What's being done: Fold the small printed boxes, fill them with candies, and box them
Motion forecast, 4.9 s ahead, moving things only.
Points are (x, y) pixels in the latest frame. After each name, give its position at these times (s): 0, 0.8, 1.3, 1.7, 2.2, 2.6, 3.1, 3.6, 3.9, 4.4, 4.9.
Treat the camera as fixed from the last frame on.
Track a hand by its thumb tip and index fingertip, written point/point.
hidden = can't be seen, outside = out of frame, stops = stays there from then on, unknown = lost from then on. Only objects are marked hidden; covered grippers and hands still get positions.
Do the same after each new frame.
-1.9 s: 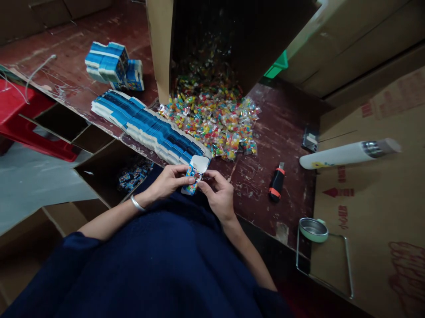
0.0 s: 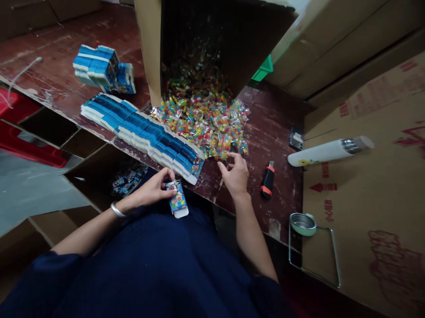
small blue printed box: (177, 198) (195, 179) (193, 183) (192, 182) (189, 185) (136, 172) hidden hidden hidden hidden hidden
small blue printed box: (196, 169) hidden hidden hidden hidden (196, 168) (190, 171) (183, 191) (188, 176) (188, 184) (186, 184)
clear packet of colorful candies: (226, 158) (213, 169) hidden hidden hidden hidden hidden hidden hidden hidden hidden
left hand: (179, 193)/(175, 180) (192, 187)/(192, 178) (196, 186)/(194, 172) (194, 187)/(186, 171) (190, 187)/(192, 172) (145, 172)/(149, 160) (186, 168)/(187, 174) (188, 198)/(195, 188) (189, 181)/(188, 174) (189, 188)/(189, 173) (185, 187)/(185, 169)
right hand: (217, 162)/(222, 156) (221, 168)/(219, 172) (200, 176)/(199, 174) (197, 171)/(200, 172) (196, 171)/(197, 179) (191, 182)/(195, 172) (199, 190)/(194, 192) (189, 191)/(195, 184) (193, 179)/(198, 177) (194, 177)/(195, 177) (190, 172)/(193, 172)

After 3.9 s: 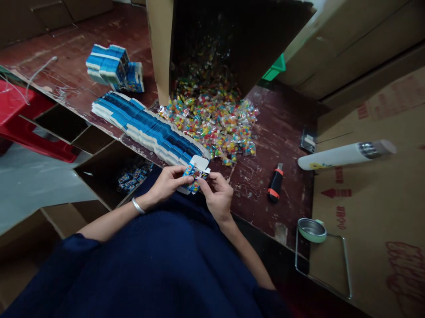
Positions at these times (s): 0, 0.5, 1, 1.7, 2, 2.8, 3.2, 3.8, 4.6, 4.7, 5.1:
small blue printed box: (195, 175) (194, 183) (192, 183) (183, 192) (163, 200) (198, 176) (196, 183) (195, 182) hidden hidden hidden
small blue printed box: hidden hidden hidden (202, 167) (202, 167) hidden hidden hidden (202, 166) (207, 164) (190, 172)
left hand: (195, 179)/(195, 173) (195, 187)/(195, 172) (191, 186)/(192, 168) (183, 189)/(178, 177) (161, 199)/(166, 193) (196, 183)/(195, 162) (199, 186)/(196, 172) (193, 187)/(194, 167) (167, 172)/(165, 169) (180, 172)/(178, 175) (190, 173)/(196, 166)
right hand: (200, 178)/(204, 176) (201, 176)/(201, 176) (196, 171)/(200, 171) (218, 165)/(220, 160) (228, 163)/(226, 160) (206, 175)/(206, 164) (202, 174)/(202, 174) (198, 170)/(202, 174) (203, 181)/(201, 177) (210, 180)/(206, 179) (193, 196)/(196, 176)

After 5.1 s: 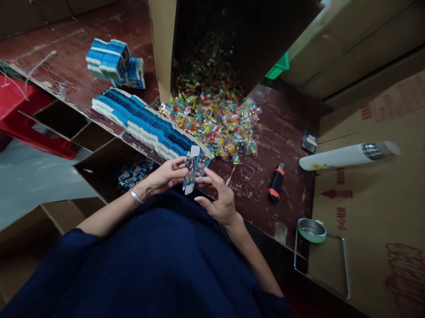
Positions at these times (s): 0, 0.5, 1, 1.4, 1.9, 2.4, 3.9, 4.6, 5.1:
small blue printed box: (191, 170) (192, 176) (194, 177) (191, 185) (192, 183) (180, 196) (199, 182) (194, 181) (144, 165)
left hand: (192, 172)/(197, 165) (196, 181)/(197, 178) (194, 181)/(192, 163) (195, 182)/(187, 167) (193, 185)/(193, 167) (180, 191)/(178, 177) (202, 185)/(198, 170) (194, 184)/(198, 167) (152, 168)/(154, 157)
right hand: (194, 195)/(197, 175) (199, 180)/(207, 172) (199, 175)/(203, 165) (200, 172)/(204, 170) (197, 169)/(200, 171) (230, 160)/(235, 156) (206, 173)/(208, 171) (202, 168)/(202, 177) (198, 180)/(199, 175)

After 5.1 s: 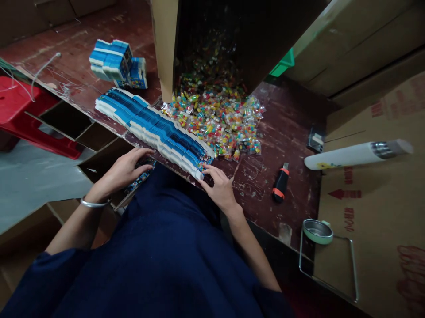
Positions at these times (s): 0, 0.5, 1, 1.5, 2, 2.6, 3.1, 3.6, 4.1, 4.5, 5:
small blue printed box: (205, 166) (192, 167) (190, 179) (196, 173) (193, 183) (192, 184) (172, 196) (189, 171) (197, 173) (200, 171) (198, 179)
clear packet of colorful candies: hidden hidden hidden hidden (235, 154) (235, 154) (236, 155) (240, 151) (208, 168) hidden hidden
left hand: (154, 167)/(156, 157) (193, 166)/(198, 165) (195, 189)/(198, 183) (195, 178)/(191, 157) (197, 182)/(189, 168) (193, 184)/(196, 169) (171, 193)/(177, 181) (185, 177)/(187, 173) (194, 180)/(197, 174) (198, 180)/(198, 159) (198, 183)/(193, 167)
right hand: (200, 179)/(201, 174) (195, 194)/(195, 184) (196, 186)/(205, 174) (201, 173)/(204, 161) (202, 172)/(207, 172) (201, 170)/(202, 180) (233, 159)/(236, 153) (242, 156)/(245, 150) (212, 166)/(210, 168) (207, 172)/(206, 162) (204, 169)/(206, 170)

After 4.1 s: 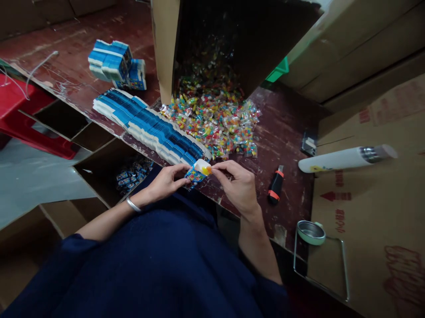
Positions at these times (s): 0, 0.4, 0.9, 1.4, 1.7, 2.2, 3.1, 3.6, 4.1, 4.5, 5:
small blue printed box: (196, 175) (199, 173) (197, 181) (194, 185) (151, 170) hidden hidden hidden hidden hidden hidden
small blue printed box: hidden hidden hidden hidden (200, 167) (206, 169) (194, 175) (194, 176) (192, 184) (192, 183) (183, 194)
left hand: (193, 181)/(196, 176) (197, 181)/(197, 161) (197, 184)/(192, 169) (194, 187)/(197, 171) (158, 175)/(163, 164) (190, 169)/(189, 175) (195, 178)/(192, 172) (190, 182)/(193, 161) (194, 182)/(189, 167) (191, 185)/(197, 165) (182, 191)/(180, 179)
right hand: (211, 168)/(209, 170) (206, 174)/(206, 164) (203, 171)/(205, 172) (203, 172)/(201, 180) (192, 183)/(198, 168) (209, 183)/(204, 185) (197, 178)/(200, 171) (198, 174)/(202, 163) (199, 171)/(204, 171) (200, 169)/(203, 175) (218, 161)/(218, 153)

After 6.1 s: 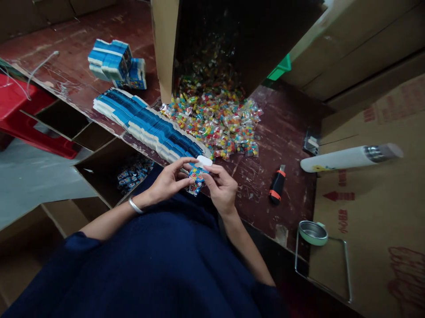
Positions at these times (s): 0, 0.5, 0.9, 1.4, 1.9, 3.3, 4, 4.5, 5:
small blue printed box: (198, 177) (194, 180) (193, 181) (144, 166) hidden hidden hidden hidden hidden
small blue printed box: hidden hidden hidden (203, 166) (193, 168) (191, 183) (188, 185) (159, 201) (191, 173)
left hand: (198, 181)/(197, 164) (197, 183)/(191, 167) (194, 185)/(196, 168) (152, 169)/(154, 160) (192, 163)/(195, 166) (195, 184)/(187, 167) (191, 184)/(190, 170) (158, 202)/(167, 194) (188, 177)/(190, 172)
right hand: (205, 173)/(204, 167) (199, 170)/(203, 170) (200, 168)/(202, 175) (195, 180)/(196, 174) (196, 193)/(192, 190) (202, 170)/(205, 169) (201, 171)/(198, 174) (212, 160)/(217, 152) (225, 159)/(219, 158)

